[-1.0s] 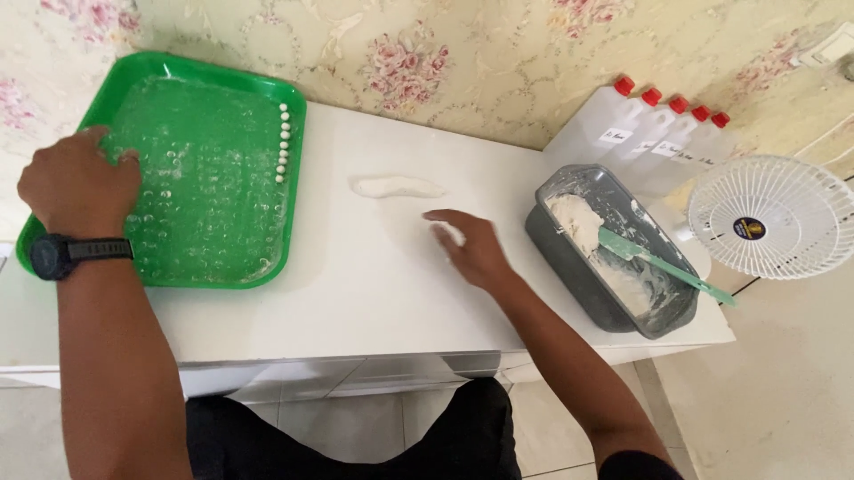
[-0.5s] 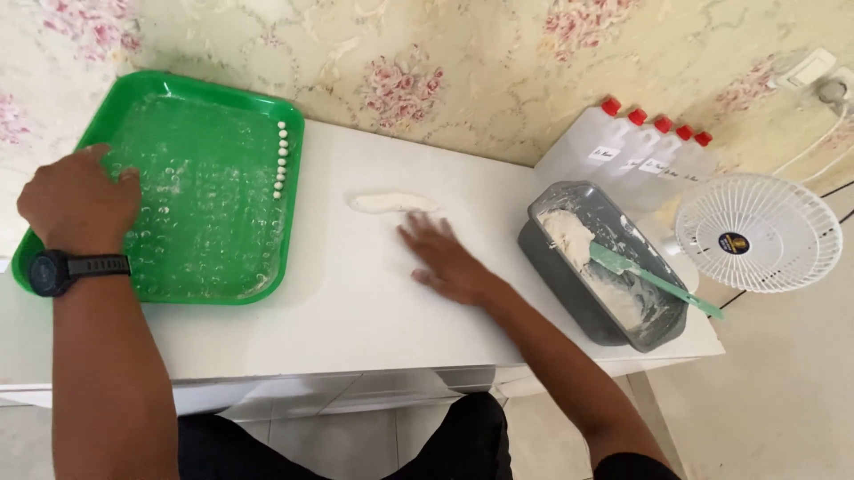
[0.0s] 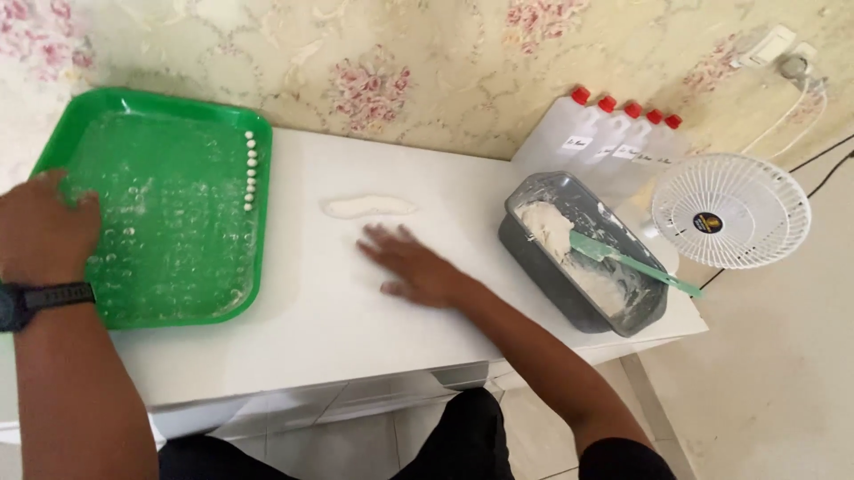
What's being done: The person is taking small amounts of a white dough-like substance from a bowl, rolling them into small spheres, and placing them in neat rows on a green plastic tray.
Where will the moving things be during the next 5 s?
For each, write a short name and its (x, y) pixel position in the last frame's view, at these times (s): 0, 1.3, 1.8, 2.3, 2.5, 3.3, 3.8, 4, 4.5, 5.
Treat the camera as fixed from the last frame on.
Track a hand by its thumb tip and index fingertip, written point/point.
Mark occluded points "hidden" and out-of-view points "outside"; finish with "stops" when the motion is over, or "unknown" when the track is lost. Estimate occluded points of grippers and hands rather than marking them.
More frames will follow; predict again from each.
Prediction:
small white dough ball: hidden hidden hidden hidden hidden (420, 267) (416, 269) (379, 252) (242, 207) hidden
right hand: (385, 291)/(362, 246) (418, 287)/(402, 241) (421, 285)/(402, 240) (413, 281)/(393, 239) (388, 295)/(363, 253) (443, 259)/(437, 248) (416, 272)/(412, 268) (377, 257)/(375, 248) (249, 212)/(236, 202) (247, 214)/(238, 204)

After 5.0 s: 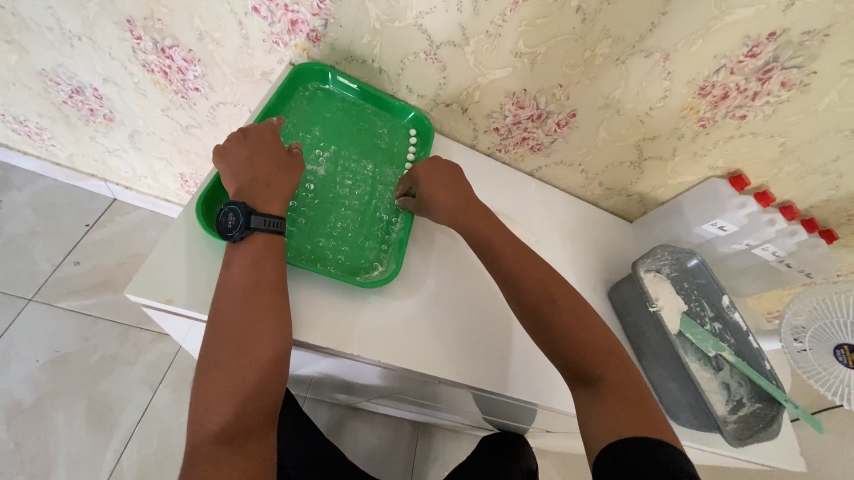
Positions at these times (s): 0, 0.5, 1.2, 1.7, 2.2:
right hand: (402, 203)/(397, 192) (406, 204)/(399, 194) (542, 209)/(540, 201) (549, 247)/(551, 240) (560, 243)/(557, 242)

